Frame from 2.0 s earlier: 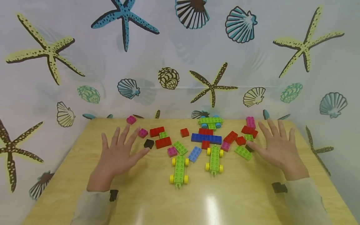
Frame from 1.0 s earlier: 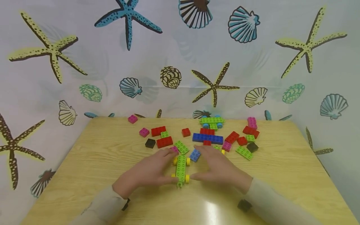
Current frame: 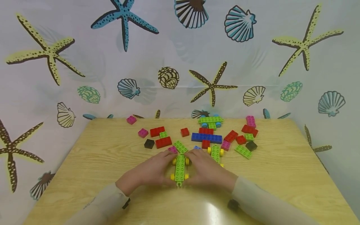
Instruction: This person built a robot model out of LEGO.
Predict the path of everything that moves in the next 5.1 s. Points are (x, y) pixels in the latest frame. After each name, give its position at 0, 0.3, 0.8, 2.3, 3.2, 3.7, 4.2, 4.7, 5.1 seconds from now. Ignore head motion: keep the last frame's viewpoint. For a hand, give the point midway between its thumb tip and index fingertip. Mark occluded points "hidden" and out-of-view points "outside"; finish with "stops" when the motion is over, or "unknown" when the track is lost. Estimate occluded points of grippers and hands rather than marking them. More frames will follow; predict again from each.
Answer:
green LEGO car base with yellow wheels: (180, 169) (180, 169) (180, 173) (199, 180) stops
left hand: (169, 163) (169, 162) (170, 166) (187, 171) stops
right hand: (173, 162) (174, 162) (173, 165) (189, 171) (188, 171) (189, 170) (190, 170) (211, 139) (211, 139)

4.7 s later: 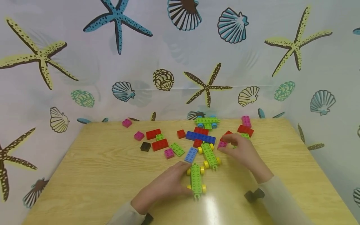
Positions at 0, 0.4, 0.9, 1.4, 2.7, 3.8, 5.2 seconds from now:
pink square LEGO brick: (222, 145) (222, 145) (222, 146) (221, 146) (215, 147) (196, 169) (194, 170)
right hand: (207, 140) (207, 140) (209, 142) (209, 143) (202, 143) (185, 163) (181, 165)

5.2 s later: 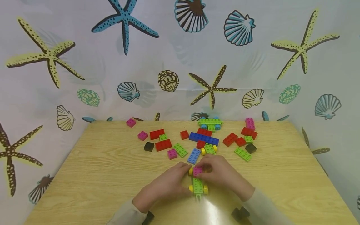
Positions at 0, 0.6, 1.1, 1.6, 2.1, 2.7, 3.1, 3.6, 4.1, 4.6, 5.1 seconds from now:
flat green rectangular LEGO plate: (243, 154) (243, 154) (243, 154) (243, 154) (243, 154) (243, 154) (242, 154) (242, 154) (239, 157) (238, 159) (238, 160)
right hand: (185, 165) (183, 165) (183, 165) (183, 165) (196, 154) (223, 147) (226, 147) (228, 147) (226, 152) (223, 151) (221, 153)

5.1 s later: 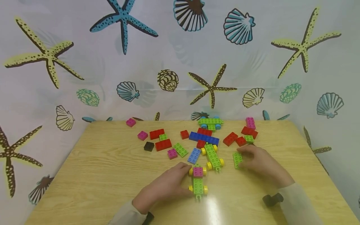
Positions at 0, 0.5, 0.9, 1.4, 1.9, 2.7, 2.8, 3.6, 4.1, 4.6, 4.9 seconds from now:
flat green rectangular LEGO plate: (238, 160) (238, 160) (238, 161) (236, 156) (224, 157) (199, 172) stops
right hand: (221, 152) (221, 155) (221, 155) (219, 151) (208, 152) (185, 165) stops

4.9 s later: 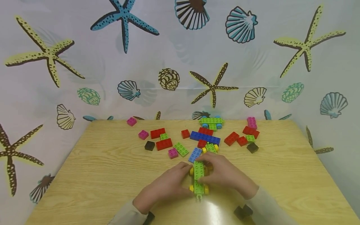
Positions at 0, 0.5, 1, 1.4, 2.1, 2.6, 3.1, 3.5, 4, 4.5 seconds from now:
right hand: (185, 165) (184, 162) (184, 162) (185, 162) (187, 159) (220, 136) (225, 136) (225, 138) (225, 137) (220, 136)

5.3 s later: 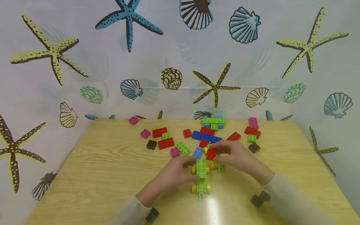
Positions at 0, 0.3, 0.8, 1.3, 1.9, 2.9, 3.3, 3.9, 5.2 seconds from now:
green LEGO car base with yellow wheels: (201, 180) (201, 180) (201, 180) (202, 180) (201, 180) (202, 180) (201, 180) (202, 181) (193, 178)
flat green rectangular LEGO plate: (201, 169) (201, 169) (201, 169) (201, 169) (202, 169) (201, 170) (201, 170) (201, 171) (193, 168)
red square LEGO brick: (211, 154) (204, 159) (202, 160) (201, 161) (201, 161) (201, 161) (201, 161) (201, 161) (194, 161)
left hand: (189, 162) (188, 162) (189, 162) (189, 162) (189, 162) (189, 162) (189, 162) (190, 161) (182, 159)
right hand: (199, 149) (193, 153) (191, 154) (190, 155) (189, 155) (188, 156) (186, 156) (186, 156) (197, 152)

